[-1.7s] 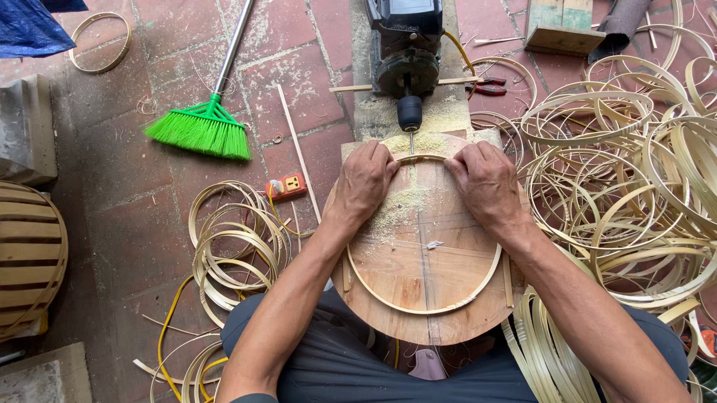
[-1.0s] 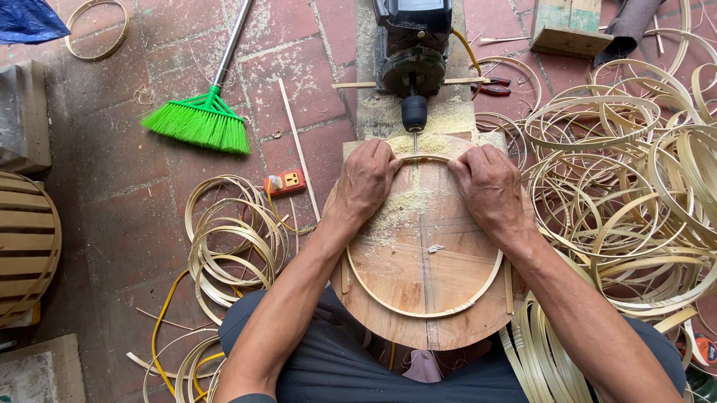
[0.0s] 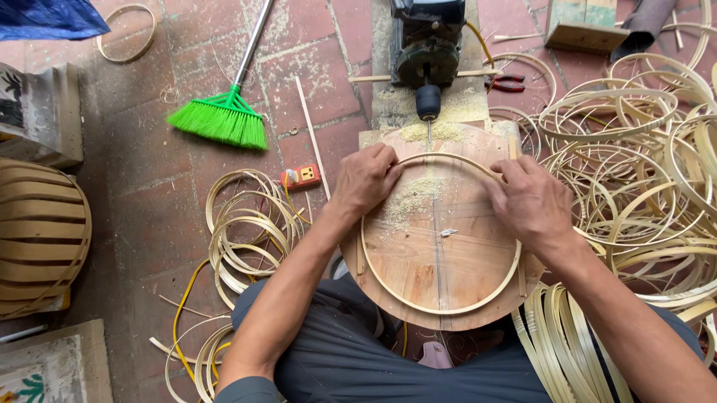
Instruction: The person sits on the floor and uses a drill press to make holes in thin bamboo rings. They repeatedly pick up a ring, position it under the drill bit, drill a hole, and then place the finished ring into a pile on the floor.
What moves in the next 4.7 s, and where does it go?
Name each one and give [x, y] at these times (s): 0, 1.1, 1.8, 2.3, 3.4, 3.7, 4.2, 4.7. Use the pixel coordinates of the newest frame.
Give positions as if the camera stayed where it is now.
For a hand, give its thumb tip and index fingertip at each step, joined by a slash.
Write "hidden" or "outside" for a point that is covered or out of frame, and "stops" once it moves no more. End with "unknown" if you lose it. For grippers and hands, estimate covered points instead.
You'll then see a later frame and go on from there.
thin bamboo ring: [440, 233] [440, 224] [438, 223] [437, 223] [587, 300] hidden hidden hidden
left hand: [405, 166]/[390, 164] [407, 160]/[393, 158] [405, 156]/[390, 158] [404, 156]/[388, 157] [562, 226]/[561, 214] [611, 385]/[635, 384] [572, 393]/[581, 383] [592, 352]/[630, 339]
right hand: [483, 181]/[494, 172] [488, 174]/[500, 176] [486, 167]/[496, 170] [487, 168]/[497, 171] outside/[711, 262] outside outside [646, 384]/[652, 375]

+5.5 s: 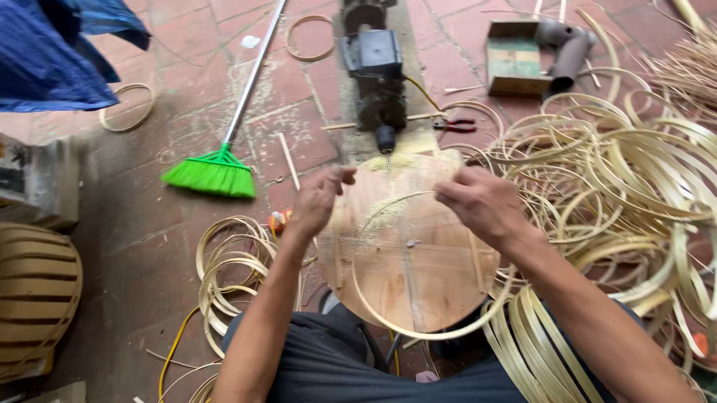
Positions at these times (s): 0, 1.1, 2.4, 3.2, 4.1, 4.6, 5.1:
thin bamboo ring: [432, 264] [398, 232] [396, 227] [412, 249] [402, 236] [400, 234] [397, 232]
left hand: [340, 165]/[355, 169] [371, 179]/[361, 171] [367, 171]/[358, 172] [367, 194]/[355, 191] [359, 178]/[348, 182] [367, 179]/[354, 178] [364, 178]/[352, 178]
right hand: [438, 197]/[440, 191] [416, 170]/[424, 173] [410, 168]/[419, 170] [427, 182]/[429, 180] [433, 182]/[437, 183] [432, 183]/[440, 186] [425, 182]/[436, 182]

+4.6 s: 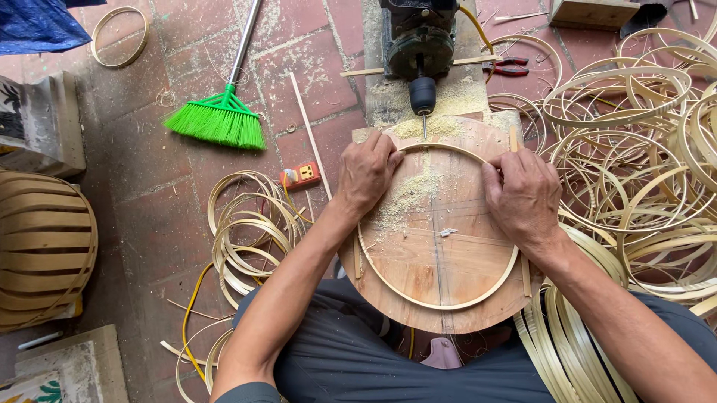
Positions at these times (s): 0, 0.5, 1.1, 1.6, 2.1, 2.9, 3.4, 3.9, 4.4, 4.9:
right hand: [485, 167]/[495, 172] [477, 165]/[490, 167] [478, 163]/[490, 166] [478, 162]/[489, 166] [473, 158]/[484, 162] [494, 178]/[505, 173] [490, 168]/[499, 169] [480, 164]/[496, 166] [478, 155]/[493, 160] [473, 156]/[489, 161]

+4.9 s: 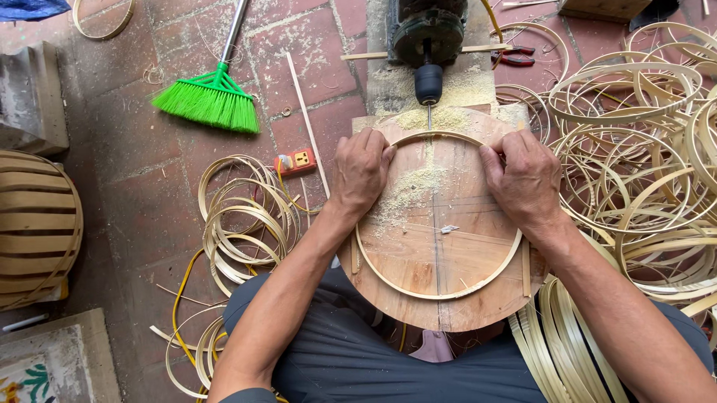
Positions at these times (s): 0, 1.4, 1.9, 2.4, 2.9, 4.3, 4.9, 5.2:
thin bamboo ring: [439, 215] [435, 222] [458, 248] [448, 235] [438, 226] stops
left hand: [395, 149]/[382, 152] [392, 153]/[380, 157] [413, 169]/[388, 159] [415, 165]/[396, 165] [401, 155]/[387, 155] stops
right hand: [481, 150]/[498, 156] [486, 158]/[501, 156] [485, 168]/[496, 170] [496, 163]/[504, 172] [486, 169]/[497, 172] [480, 163]/[496, 168] stops

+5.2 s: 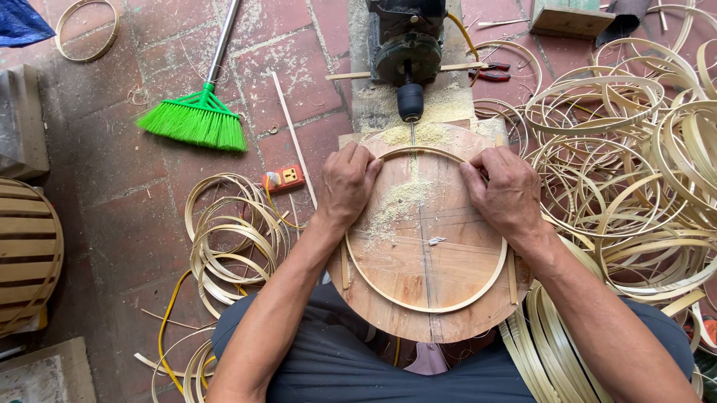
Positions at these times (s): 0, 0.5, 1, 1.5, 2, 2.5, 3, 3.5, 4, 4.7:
thin bamboo ring: hidden hidden hidden hidden hidden [613, 373] [493, 378] [422, 238] [415, 232] [415, 227]
left hand: [383, 162]/[369, 164] [381, 160]/[369, 164] [379, 165]/[367, 169] [541, 364]/[569, 358] [556, 384]/[562, 373] outside/[677, 363] [497, 262]/[489, 238] [346, 156]/[344, 149] [388, 158]/[377, 153] [387, 151]/[375, 149]
right hand: [464, 167]/[477, 170] [464, 164]/[477, 169] [460, 178]/[473, 188] outside outside outside [542, 276]/[528, 246] [470, 177]/[474, 167] [462, 165]/[473, 175] [450, 157]/[463, 162]

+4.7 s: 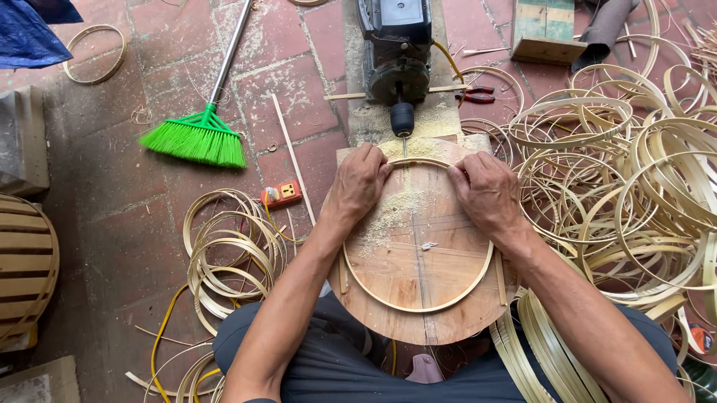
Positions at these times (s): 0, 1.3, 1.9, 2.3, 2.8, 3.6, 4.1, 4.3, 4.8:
thin bamboo ring: [418, 235] [416, 269] [426, 251] [421, 247] [424, 245] [419, 243] [419, 247] [422, 251] [430, 246]
left hand: [391, 164]/[380, 162] [387, 194]/[376, 195] [379, 185]/[368, 189] [385, 181]/[372, 179] [382, 180]/[371, 182] [378, 179]/[366, 182] [376, 177]/[366, 185] [356, 196]/[350, 195] [391, 190]/[377, 185]
right hand: [450, 169]/[462, 174] [457, 204]/[468, 195] [473, 208]/[481, 203] [469, 193]/[473, 197] [467, 191]/[477, 195] [460, 184]/[469, 189] [459, 186]/[469, 194] [486, 240]/[502, 222] [482, 201]/[490, 190]

